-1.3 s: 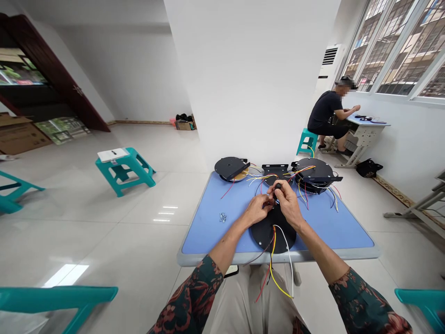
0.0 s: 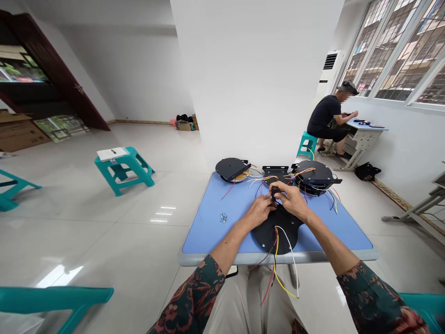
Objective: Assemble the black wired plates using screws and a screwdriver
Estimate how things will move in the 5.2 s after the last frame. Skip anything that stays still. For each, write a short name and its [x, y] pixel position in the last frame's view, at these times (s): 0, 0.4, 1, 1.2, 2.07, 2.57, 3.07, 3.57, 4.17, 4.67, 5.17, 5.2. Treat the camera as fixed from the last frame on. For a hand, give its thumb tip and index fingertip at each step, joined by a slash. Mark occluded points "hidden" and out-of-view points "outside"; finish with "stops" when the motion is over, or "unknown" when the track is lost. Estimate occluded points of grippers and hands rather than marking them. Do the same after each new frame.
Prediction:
black plate with attached wires: [275, 229] [275, 229] [275, 229] [275, 230] [276, 229] [278, 229] [278, 229] [278, 228] [276, 230] [275, 231] [273, 190] [272, 186]
black-handled screwdriver: [275, 193] [276, 190] [277, 194] [278, 195] [275, 196] [273, 197] [290, 201] [308, 204] [310, 230] [308, 232] [304, 192] [305, 188]
left hand: [273, 206]/[277, 209] [272, 203]/[276, 206] [273, 204]/[275, 208] [273, 205]/[275, 209] [275, 209]/[275, 208] [266, 211]/[276, 205] [266, 209]/[276, 204] [266, 204]/[270, 203] [261, 221]/[258, 221] [258, 246]/[253, 233] [260, 195]/[254, 184] [260, 191]/[255, 180]

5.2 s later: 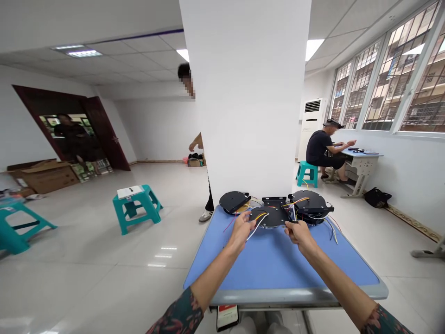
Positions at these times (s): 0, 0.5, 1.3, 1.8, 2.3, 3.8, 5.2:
black plate with attached wires: [268, 216] [274, 207] stops
black-handled screwdriver: [293, 216] [284, 220] [286, 232] [304, 229] [286, 220] [304, 232] [304, 232]
bare black flanged plate: [234, 200] [234, 200] [234, 200] [234, 200] [233, 200] [223, 196] [215, 198]
tan disc with wires: [242, 209] [242, 209] [242, 209] [242, 209] [242, 209] [242, 209] [238, 183]
left hand: [257, 221]/[253, 211] [264, 202]/[264, 196] [259, 210]/[252, 189] [216, 202]/[208, 207] [221, 199]/[219, 204] [219, 200]/[220, 200] [212, 204]/[211, 203]
right hand: [284, 223]/[288, 230] [275, 214]/[274, 224] [277, 233]/[278, 235] [301, 230]/[300, 229] [282, 224]/[281, 222] [233, 199]/[230, 197] [235, 182]/[239, 187]

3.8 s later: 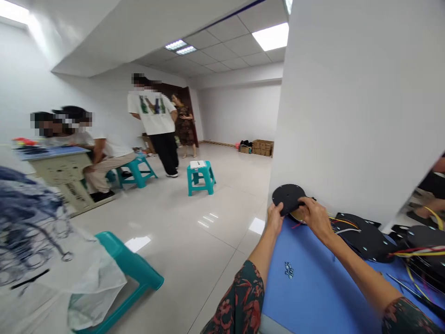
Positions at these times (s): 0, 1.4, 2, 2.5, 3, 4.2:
bare black flanged plate: [289, 198] [276, 196] [280, 199] [331, 278] hidden [363, 310]
tan disc with wires: [299, 214] [312, 187] [428, 305] outside outside outside
left hand: [285, 202]/[283, 201] [273, 202]/[271, 200] [278, 205]/[276, 204] [325, 284]/[321, 277] unknown
right hand: [304, 206]/[298, 201] [312, 185]/[315, 194] outside outside outside outside

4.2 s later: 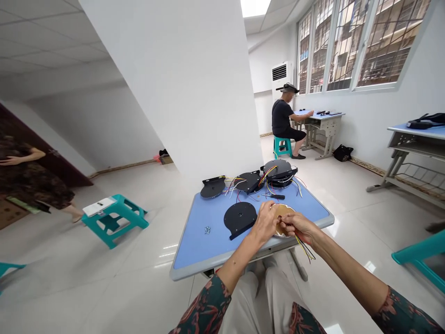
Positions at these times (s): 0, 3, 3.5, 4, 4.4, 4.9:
tan disc with wires: [284, 220] [278, 211] stops
right hand: [278, 219]/[281, 221] outside outside [267, 293]/[266, 328] [298, 241]/[296, 229] [285, 231]/[288, 229]

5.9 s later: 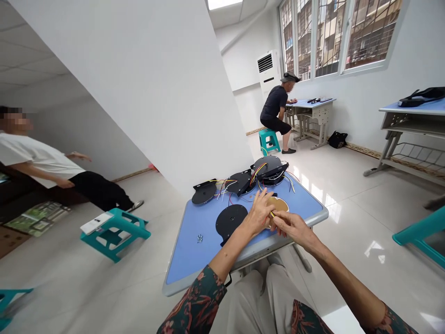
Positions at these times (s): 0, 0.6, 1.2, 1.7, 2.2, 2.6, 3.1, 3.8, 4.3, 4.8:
tan disc with wires: [277, 211] [270, 219] [267, 217] [270, 219] [271, 220] [272, 219] [269, 218] stops
left hand: [270, 214]/[277, 210] [272, 195]/[270, 206] [266, 190]/[266, 202] [269, 215]/[274, 212] [269, 216]/[273, 218] [269, 211]/[275, 212] [260, 202]/[264, 204] [252, 200]/[252, 203] [247, 204]/[246, 202] [247, 205]/[242, 207]
right hand: [275, 216]/[272, 226] [270, 214]/[267, 214] [272, 213]/[267, 213] [272, 211]/[267, 207] [270, 212]/[270, 214] [270, 211]/[268, 208] [268, 213]/[269, 214] [255, 205]/[251, 201] [249, 208]/[246, 207] [248, 209]/[247, 214]

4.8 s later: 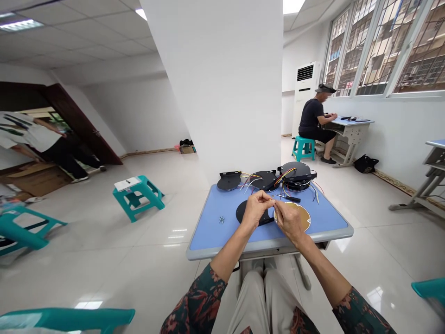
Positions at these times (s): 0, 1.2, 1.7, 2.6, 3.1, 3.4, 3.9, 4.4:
bare black flanged plate: [244, 212] [250, 197] [260, 209] [263, 212] stops
left hand: [279, 200]/[271, 201] [244, 205]/[240, 206] [254, 219]/[250, 215] [260, 222]/[254, 224] [261, 224]/[256, 225] [261, 225]/[257, 226] [259, 223]/[254, 220] [259, 224]/[254, 223]
right hand: [275, 205]/[272, 210] [280, 208]/[277, 215] [275, 214]/[275, 223] [277, 211]/[277, 223] [278, 211]/[274, 219] [278, 212]/[274, 220] [278, 216]/[274, 221] [277, 216]/[275, 223]

